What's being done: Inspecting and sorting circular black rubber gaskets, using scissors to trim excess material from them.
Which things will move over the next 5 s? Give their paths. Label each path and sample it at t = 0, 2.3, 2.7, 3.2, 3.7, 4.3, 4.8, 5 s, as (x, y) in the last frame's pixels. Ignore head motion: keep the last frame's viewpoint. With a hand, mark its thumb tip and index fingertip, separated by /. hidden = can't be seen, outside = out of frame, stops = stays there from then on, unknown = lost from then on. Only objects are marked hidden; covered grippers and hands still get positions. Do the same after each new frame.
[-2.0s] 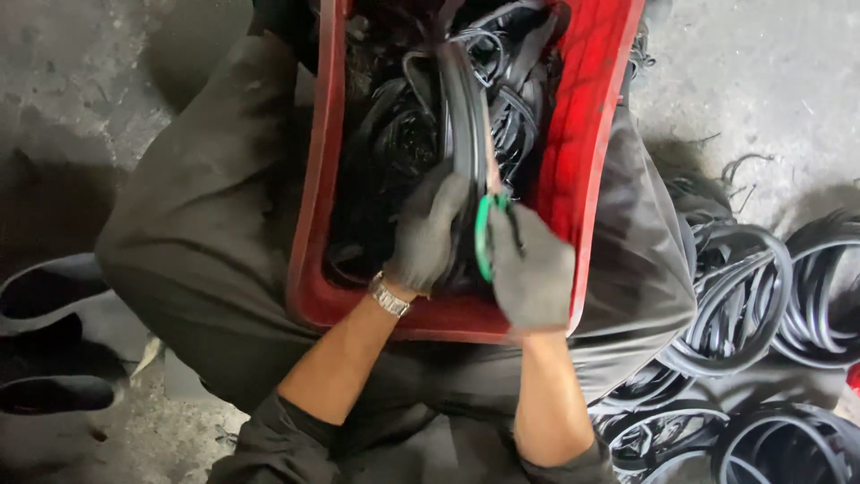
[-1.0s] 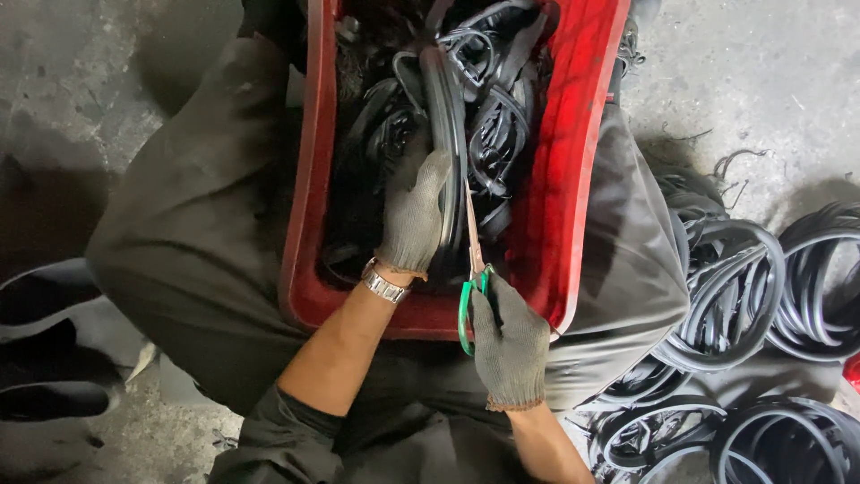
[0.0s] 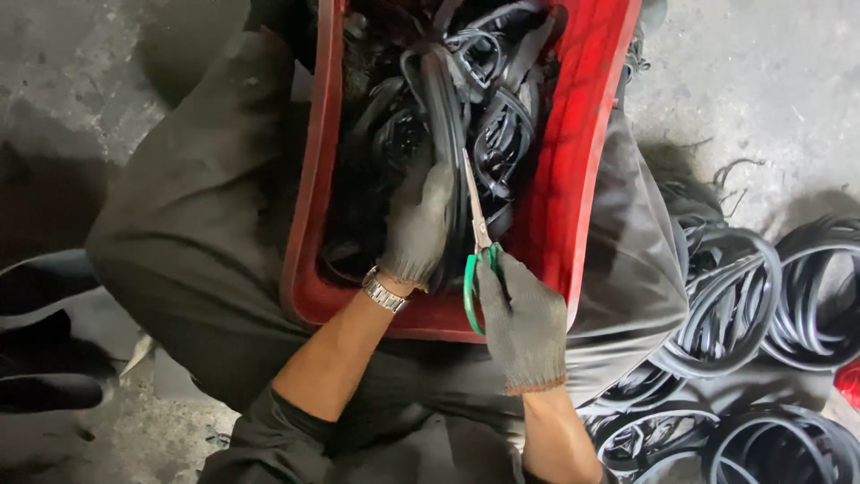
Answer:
green-handled scissors: (481, 239) (509, 184) stops
black rubber ring gasket: (447, 145) hidden (644, 188) (569, 152) (535, 142) (529, 93) (516, 146) (480, 163)
left hand: (443, 166)/(449, 148) (291, 253)/(296, 222) (469, 167)/(469, 147) (425, 199)/(417, 166) (308, 32)/(277, 40) (275, 65)/(245, 86) outside (435, 54)/(412, 43)

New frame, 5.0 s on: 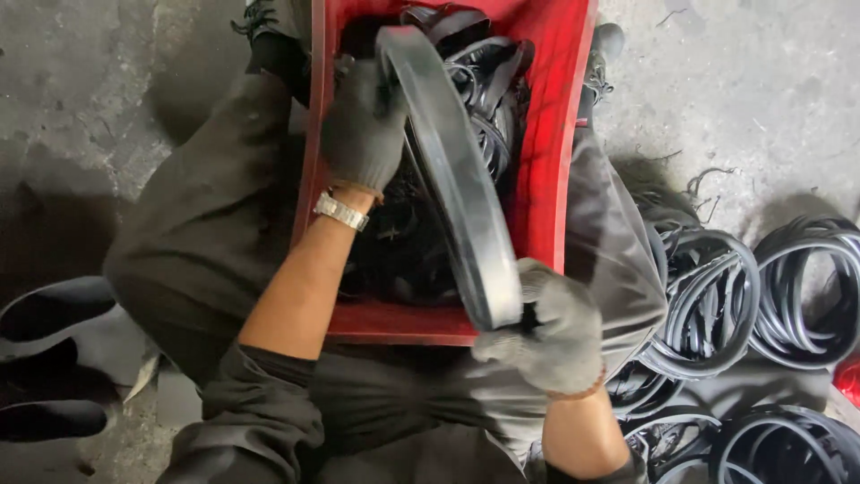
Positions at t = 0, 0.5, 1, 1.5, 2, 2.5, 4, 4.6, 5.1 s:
green-handled scissors: (483, 195) (483, 195) (480, 195) (488, 178) (480, 269) (471, 282) (472, 284) (467, 277) (462, 256)
black rubber ring gasket: (450, 175) (401, 176) (414, 179) (408, 164) (420, 166) (417, 165) (420, 178) stops
left hand: (409, 84)/(389, 76) (381, 147)/(414, 142) (390, 155)/(428, 152) (377, 121)/(424, 119) (390, 121)/(432, 120) (385, 123)/(431, 122) (389, 152)/(434, 144) (393, 156)/(436, 148) (408, 166)/(441, 169)
right hand: (471, 354)/(489, 300) (432, 244)/(458, 235) (463, 213)/(495, 205) (479, 199)/(500, 202) (482, 300)/(492, 276) (472, 318)/(488, 288) (481, 321)/(495, 291) (466, 313)/(491, 286) (463, 292)/(488, 269)

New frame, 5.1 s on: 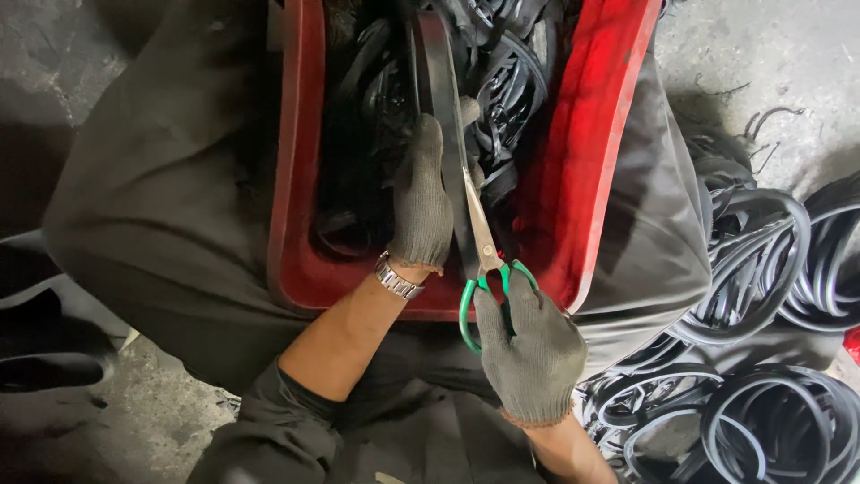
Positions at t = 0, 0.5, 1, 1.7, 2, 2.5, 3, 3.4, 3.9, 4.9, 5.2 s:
green-handled scissors: (488, 255) (493, 243) (546, 146) (528, 247) (497, 256) (528, 223) (485, 247) (487, 225) (563, 163) (490, 224) (535, 184)
black rubber ring gasket: (446, 141) (450, 140) (482, 154) (488, 90) (475, 87) (465, 93) (461, 92) (462, 92) (486, 90) (469, 84) (476, 97)
left hand: (428, 123)/(467, 128) (432, 131)/(466, 119) (484, 169)/(507, 156) (487, 34)/(505, 40) (457, 35)/(499, 62) (439, 33)/(492, 52) (439, 42)/(487, 60) (439, 54)/(482, 82) (479, 90)/(513, 89) (452, 79)/(498, 85) (468, 106)/(500, 113)
right hand: (480, 291)/(513, 265) (487, 276)/(511, 255) (542, 193)/(555, 173) (529, 282)/(535, 255) (492, 288)/(514, 260) (510, 256)/(529, 234) (476, 278)/(505, 253) (476, 254)/(505, 229) (558, 199)/(548, 189) (478, 252)/(505, 228) (524, 221)/(542, 195)

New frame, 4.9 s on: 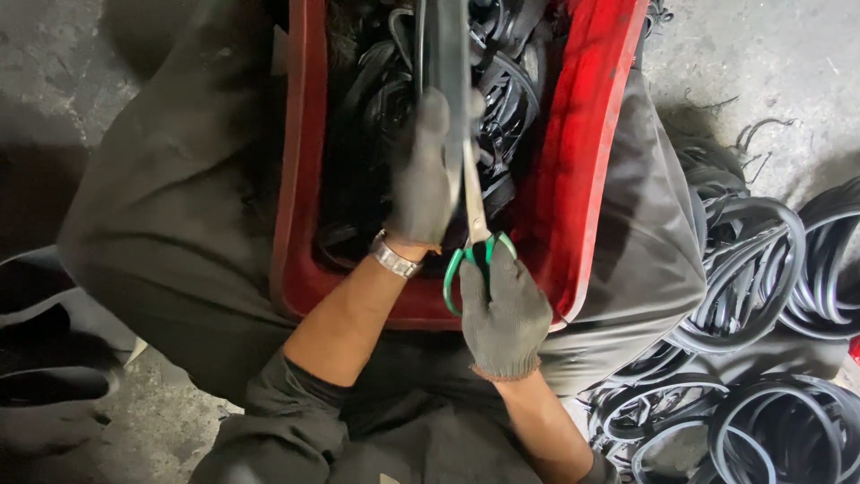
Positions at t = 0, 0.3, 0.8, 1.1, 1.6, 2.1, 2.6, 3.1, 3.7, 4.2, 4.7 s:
green-handled scissors: (478, 231) (520, 192) (476, 242) (484, 222) (493, 244) (500, 246) (478, 245) (485, 225) (499, 204) (526, 242) (484, 236)
black rubber ring gasket: (449, 101) (458, 113) (450, 109) (452, 125) (449, 111) (466, 96) (455, 103) (455, 107) (455, 159) (493, 74) (467, 80)
left hand: (430, 97)/(478, 101) (449, 121)/(483, 126) (426, 103)/(468, 99) (420, 173)/(445, 157) (424, 1)/(467, 33) (443, 19)/(486, 37) (427, 51)/(487, 65) (430, 119)/(469, 129) (400, 92)/(453, 97) (491, 46)/(515, 45) (443, 77)/(489, 103)
right hand: (469, 259)/(493, 234) (511, 227)/(527, 201) (469, 272)/(492, 246) (480, 251)/(495, 226) (495, 274)/(500, 249) (503, 276)/(514, 251) (471, 276)/(495, 251) (475, 255)/(498, 242) (503, 229)/(515, 208) (529, 268)/(536, 247) (478, 266)/(503, 242)

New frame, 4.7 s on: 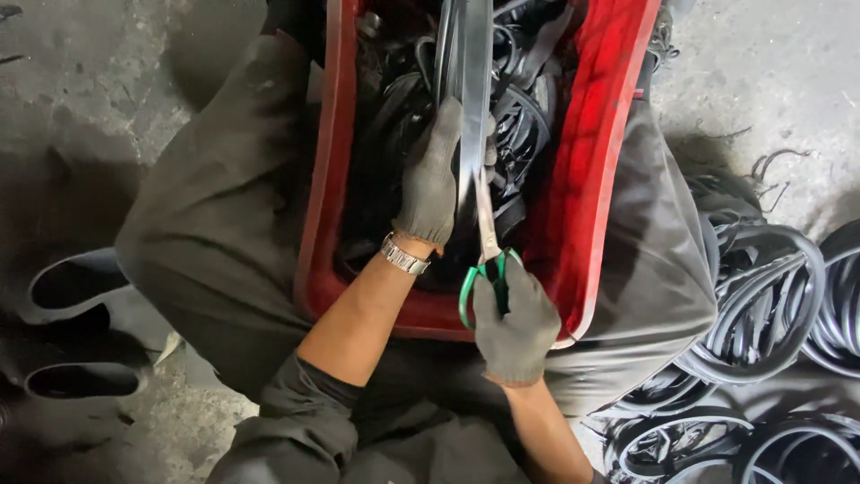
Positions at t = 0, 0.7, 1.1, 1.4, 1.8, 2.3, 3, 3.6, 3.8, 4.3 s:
green-handled scissors: (489, 249) (485, 230) (476, 198) (477, 181) (504, 172) (501, 214) (479, 254) (465, 217) (463, 215) (459, 210)
black rubber ring gasket: (469, 108) (463, 110) (447, 110) (446, 116) (467, 141) (469, 166) (448, 113) (431, 95) (431, 102) (433, 103)
left hand: (447, 105)/(490, 127) (437, 123)/(484, 141) (435, 165)/(464, 165) (458, 209)/(474, 207) (489, 254)/(496, 247) (440, 61)/(480, 87) (420, 23)/(469, 48) (396, 9)/(436, 43) (400, 1)/(441, 27) (398, 20)/(432, 47)
right hand: (484, 277)/(507, 254) (470, 253)/(494, 237) (466, 221)/(495, 215) (472, 202)/(496, 215) (496, 190)/(510, 196) (503, 242)/(516, 220) (474, 281)/(494, 255) (455, 244)/(481, 222) (456, 244)/(479, 220) (449, 238)/(469, 221)

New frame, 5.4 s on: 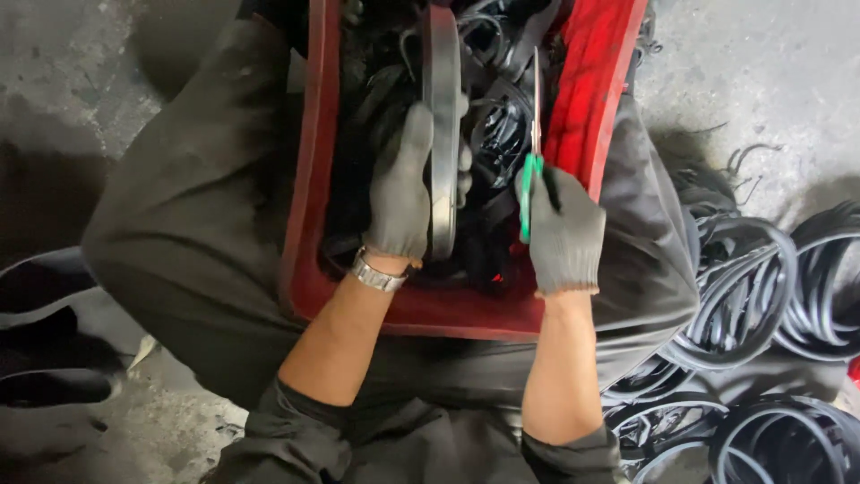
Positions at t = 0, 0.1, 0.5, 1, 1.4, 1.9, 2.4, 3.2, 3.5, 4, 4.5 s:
green-handled scissors: (535, 155) (526, 175) (497, 231) (517, 243) (515, 242) (516, 243) (504, 252) (507, 256) (521, 236) (650, 260) (714, 295)
black rubber ring gasket: (443, 134) (445, 129) (466, 145) (468, 163) (466, 163) (471, 166) (479, 153) (445, 162) (410, 197) (456, 191) (418, 213)
left hand: (419, 112)/(467, 106) (417, 91)/(470, 88) (435, 66)/(491, 83) (434, 81)/(489, 92) (437, 84)/(491, 93) (442, 89)/(493, 100) (458, 82)/(513, 94) (431, 150)/(453, 150) (354, 190)/(398, 188) (278, 225)/(303, 202) (421, 170)/(424, 160)
right hand: (535, 171)/(538, 166) (526, 201)/(530, 190) (467, 270)/(485, 233) (468, 279)/(499, 244) (465, 279)/(491, 241) (467, 277)/(492, 242) (465, 280)/(486, 249) (489, 283)/(494, 267) (504, 246)/(499, 248) (595, 287)/(588, 247) (682, 363)/(642, 306)

